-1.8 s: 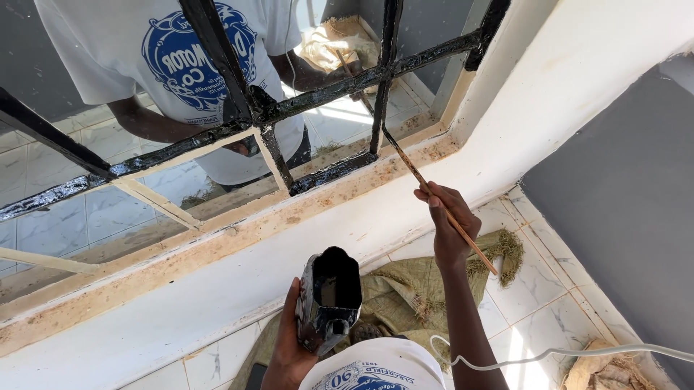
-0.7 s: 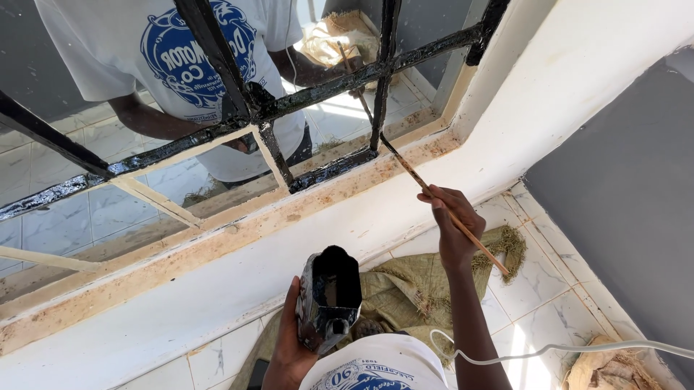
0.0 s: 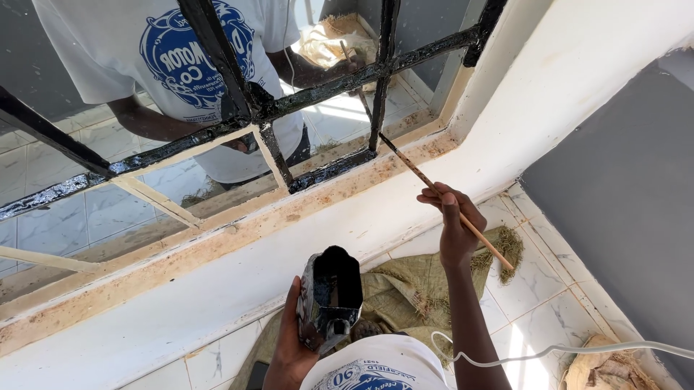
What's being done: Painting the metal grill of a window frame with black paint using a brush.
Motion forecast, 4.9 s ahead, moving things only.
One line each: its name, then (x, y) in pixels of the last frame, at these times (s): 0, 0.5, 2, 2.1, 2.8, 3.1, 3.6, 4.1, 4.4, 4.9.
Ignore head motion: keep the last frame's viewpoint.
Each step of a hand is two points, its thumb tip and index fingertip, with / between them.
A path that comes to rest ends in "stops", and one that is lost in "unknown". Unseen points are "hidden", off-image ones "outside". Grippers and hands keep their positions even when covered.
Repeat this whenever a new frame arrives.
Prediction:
long wooden paintbrush: (446, 202) (444, 200) (429, 202) (429, 202) (425, 208) (423, 211) (419, 218) (416, 223) stops
right hand: (447, 196)/(437, 184) (451, 197)/(437, 185) (422, 201)/(422, 186) (422, 200)/(421, 186) (416, 203)/(416, 193) (413, 206)/(412, 195) (408, 211)/(409, 199) (404, 217)/(405, 204) (402, 218)/(403, 206) (409, 216)/(409, 206)

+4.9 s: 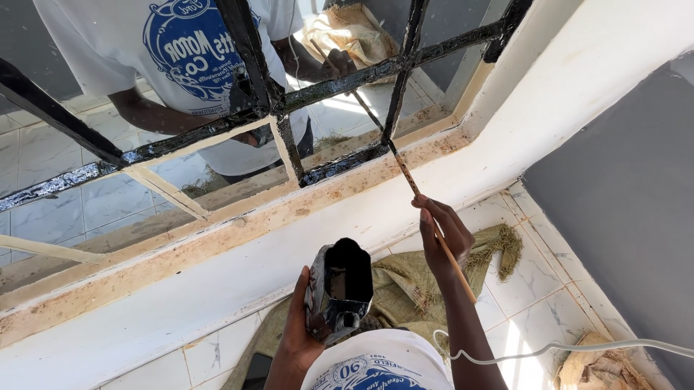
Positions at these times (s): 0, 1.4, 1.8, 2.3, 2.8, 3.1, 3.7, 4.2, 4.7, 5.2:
long wooden paintbrush: (432, 220) (513, 227) (476, 182) (465, 179) (461, 185) (463, 188) (502, 245) (435, 274) (493, 242) (509, 247)
right hand: (421, 211)/(421, 200) (527, 226)/(508, 210) (477, 183)/(470, 160) (463, 183)/(460, 160) (457, 186)/(454, 168) (458, 190)/(456, 170) (497, 239)/(490, 236) (380, 279)/(383, 275) (465, 239)/(450, 246) (511, 240)/(499, 243)

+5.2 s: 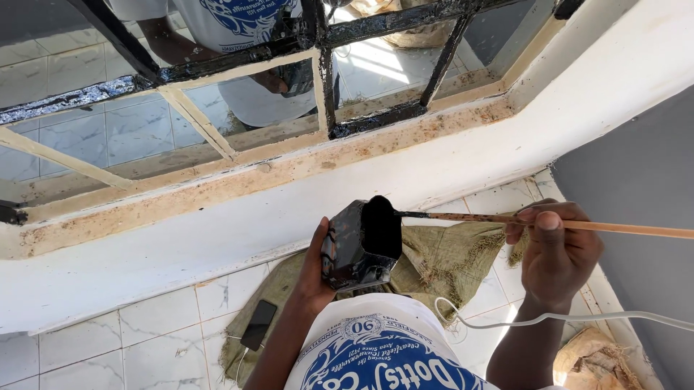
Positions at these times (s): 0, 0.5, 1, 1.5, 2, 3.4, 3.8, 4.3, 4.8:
long wooden paintbrush: (548, 223) (548, 214) (531, 159) (510, 134) (487, 156) (506, 143) (512, 125) (515, 116) (520, 113)
right hand: (552, 216)/(536, 218) (562, 205)/(545, 210) (556, 169)/(538, 152) (522, 143)/(505, 123) (490, 160)/(481, 145) (517, 152)/(505, 134) (524, 138)/(512, 118) (527, 130)/(516, 106) (533, 128)/(522, 105)

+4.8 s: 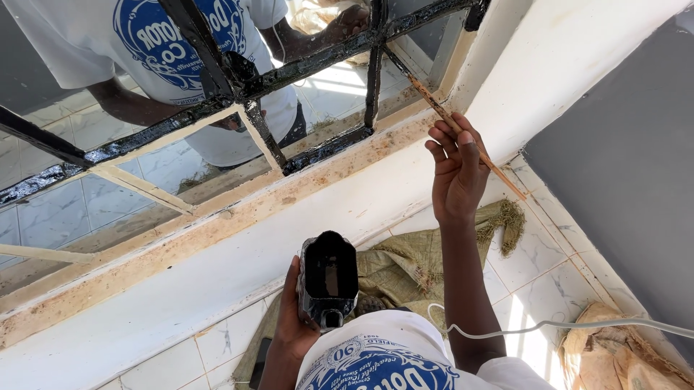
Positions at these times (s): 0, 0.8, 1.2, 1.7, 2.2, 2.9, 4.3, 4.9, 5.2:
long wooden paintbrush: (454, 122) (451, 132) (449, 138) (447, 143) (445, 149) (439, 159) (444, 178) (428, 173) (426, 177)
right hand: (468, 136)/(456, 114) (461, 143)/(449, 123) (458, 145)/(446, 126) (455, 150)/(445, 132) (451, 157)/(442, 139) (445, 166)/(437, 149) (448, 186)/(440, 169) (439, 183)/(431, 166) (433, 182)/(426, 167)

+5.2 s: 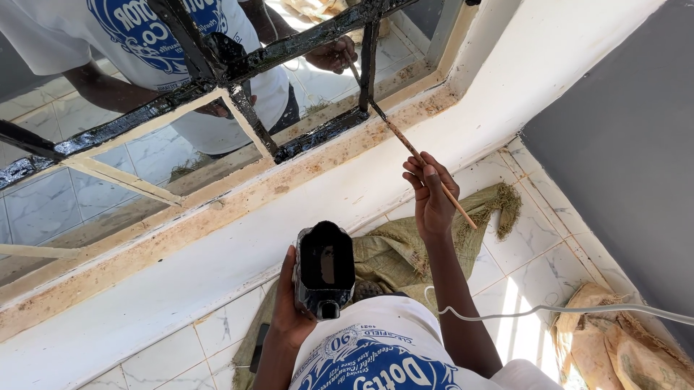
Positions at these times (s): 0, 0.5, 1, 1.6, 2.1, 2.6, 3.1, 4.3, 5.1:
long wooden paintbrush: (423, 164) (424, 169) (434, 170) (437, 173) (432, 174) (434, 176) (429, 182) (433, 176) (459, 134)
cut-open plastic jug of black paint: (324, 271) (325, 270) (324, 269) (324, 269) (323, 269) (322, 268) (323, 268) (314, 280) (315, 282)
right hand: (430, 169)/(423, 154) (427, 170)/(421, 157) (436, 166)/(429, 156) (439, 167)/(429, 159) (435, 165)/(420, 159) (439, 168)/(423, 161) (431, 171)/(417, 165) (437, 166)/(424, 160) (454, 124)/(443, 126)

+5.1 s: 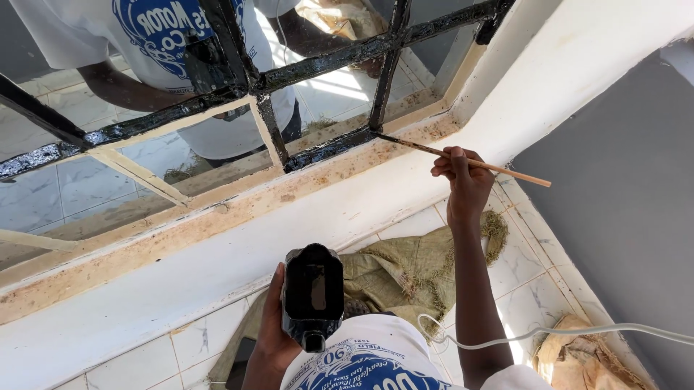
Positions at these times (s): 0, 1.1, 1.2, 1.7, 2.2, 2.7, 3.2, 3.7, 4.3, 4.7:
long wooden paintbrush: (462, 159) (466, 159) (461, 155) (470, 155) (472, 151) (488, 156) (483, 145) (489, 138) (474, 151) (488, 151)
right hand: (458, 150)/(447, 151) (466, 151)/(454, 151) (459, 149)/(446, 148) (455, 149)/(447, 144) (461, 145)/(452, 140) (468, 148)/(459, 143) (457, 133)/(456, 131) (455, 125)/(458, 126) (461, 146)/(454, 141) (465, 145)/(466, 140)

